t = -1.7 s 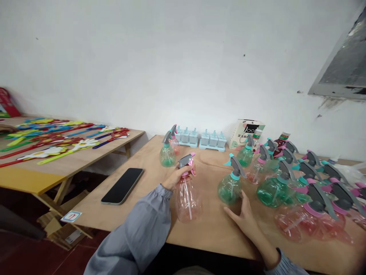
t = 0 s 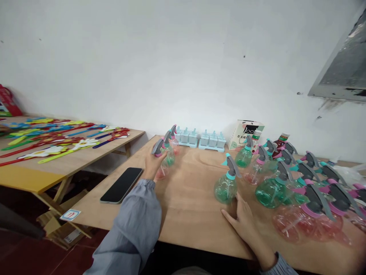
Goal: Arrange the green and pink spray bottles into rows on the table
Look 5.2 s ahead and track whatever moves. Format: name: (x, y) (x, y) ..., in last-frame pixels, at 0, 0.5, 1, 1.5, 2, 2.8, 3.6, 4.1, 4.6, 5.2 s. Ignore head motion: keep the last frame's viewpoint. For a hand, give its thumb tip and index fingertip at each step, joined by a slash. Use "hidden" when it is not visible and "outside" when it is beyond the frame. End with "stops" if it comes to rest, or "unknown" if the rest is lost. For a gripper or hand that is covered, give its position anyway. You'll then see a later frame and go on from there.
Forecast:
green spray bottle: (226, 186) (226, 186) (224, 187) (195, 190) (194, 193) (195, 193) (143, 192) (148, 180) stops
pink spray bottle: (293, 219) (293, 219) (261, 201) (230, 185) (228, 184) (229, 184) (229, 185) (228, 188) (220, 193) (203, 192)
left hand: (167, 150)/(159, 146) (199, 174)/(185, 156) (234, 178)/(230, 159) (197, 163)/(199, 160) (195, 160)/(197, 167) (194, 160)/(198, 166) (152, 165)/(149, 162) unknown

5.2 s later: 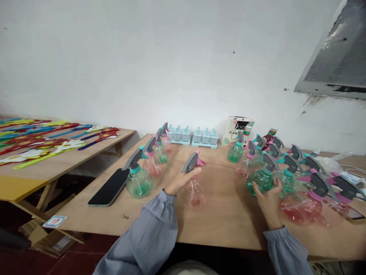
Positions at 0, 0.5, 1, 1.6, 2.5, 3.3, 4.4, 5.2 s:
pink spray bottle: (194, 188) (196, 189) (193, 186) (186, 182) (185, 151) (183, 141) stops
green spray bottle: (261, 180) (235, 184) (229, 186) (229, 186) (229, 186) (217, 187) (197, 187) (195, 189)
pink spray bottle: (245, 165) (245, 165) (245, 165) (245, 165) (245, 165) (245, 165) (233, 170) (227, 173)
left hand: (202, 168)/(201, 156) (199, 165)/(200, 160) (196, 163)/(194, 165) (194, 164)/(194, 162) (189, 155)/(181, 146) (208, 162)/(206, 152) (199, 167)/(202, 161) (194, 161)/(196, 164)
right hand: (253, 181)/(275, 175) (232, 188)/(243, 176) (226, 192)/(237, 177) (226, 192)/(237, 177) (225, 193)/(236, 176) (212, 199)/(224, 179) (226, 174)/(239, 166) (220, 179)/(231, 166)

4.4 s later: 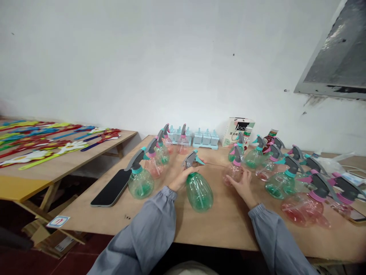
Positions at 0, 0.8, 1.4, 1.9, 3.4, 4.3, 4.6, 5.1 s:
green spray bottle: (198, 188) (196, 189) (193, 191) (185, 171) (181, 153) stops
pink spray bottle: (233, 171) (228, 174) (228, 175) (228, 175) (215, 180) (195, 186) stops
green spray bottle: (236, 150) (236, 150) (236, 150) (236, 150) (236, 150) (228, 164) (227, 174) (226, 174)
left hand: (200, 168)/(203, 161) (195, 162)/(197, 165) (194, 162)/(196, 166) (196, 160)/(190, 158) (222, 176)/(213, 156) (201, 161)/(201, 159) (198, 158)/(197, 165) (201, 161)/(198, 165)
right hand: (226, 175)/(239, 166) (221, 179)/(232, 167) (221, 179)/(232, 168) (221, 179)/(232, 168) (208, 192)/(212, 175) (223, 164)/(235, 158) (222, 178)/(232, 168) (222, 177)/(232, 167)

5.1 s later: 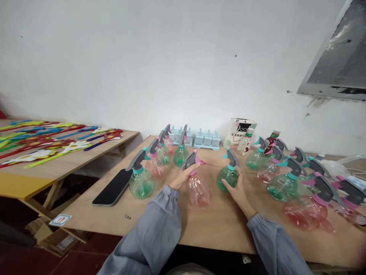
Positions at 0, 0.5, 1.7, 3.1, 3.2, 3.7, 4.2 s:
pink spray bottle: (198, 187) (196, 189) (179, 167) stops
green spray bottle: (228, 176) (227, 176) (222, 179) (196, 187) (197, 187) (201, 190) (202, 191)
pink spray bottle: (305, 209) (305, 209) (305, 209) (230, 178) (226, 177) (220, 177) (221, 178)
left hand: (202, 162)/(199, 166) (200, 162)/(198, 165) (198, 172)/(179, 153) (202, 172)/(205, 160) (203, 170)/(205, 161) (202, 168)/(203, 169) (204, 169)/(204, 169)
right hand: (223, 179)/(233, 169) (223, 179)/(233, 169) (218, 184)/(227, 173) unknown

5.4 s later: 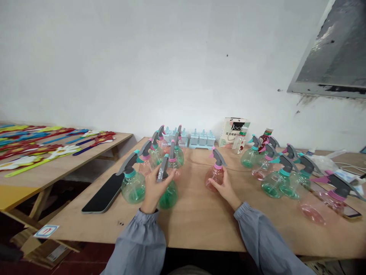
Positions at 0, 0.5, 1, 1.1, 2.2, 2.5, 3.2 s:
pink spray bottle: (215, 176) (213, 180) (203, 187) (203, 187) (203, 190) (205, 190) (200, 189)
green spray bottle: (276, 182) (276, 182) (276, 182) (275, 181) (229, 175) stops
left hand: (174, 168)/(169, 171) (218, 187)/(203, 163) (211, 172)/(204, 159) (210, 172)/(204, 160) (214, 177)/(210, 170) (211, 173)/(207, 167) (209, 173)/(207, 166)
right hand: (209, 178)/(217, 166) (209, 183)/(213, 172) (283, 173)/(308, 173) (282, 172)/(307, 174) (224, 171)/(233, 163) (224, 171)/(234, 163) (222, 183)/(235, 170)

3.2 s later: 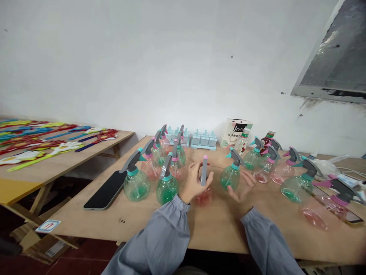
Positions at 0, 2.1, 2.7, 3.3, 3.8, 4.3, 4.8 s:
pink spray bottle: (202, 189) (194, 144) stops
green spray bottle: (230, 176) (230, 176) (226, 179) (221, 182) (220, 181) (218, 181) (213, 174)
right hand: (224, 184)/(237, 172) (237, 162)/(247, 151) (224, 160)/(224, 159) (219, 163)/(219, 162) (220, 162)/(220, 161) (217, 160)/(217, 158) (204, 171)/(217, 164)

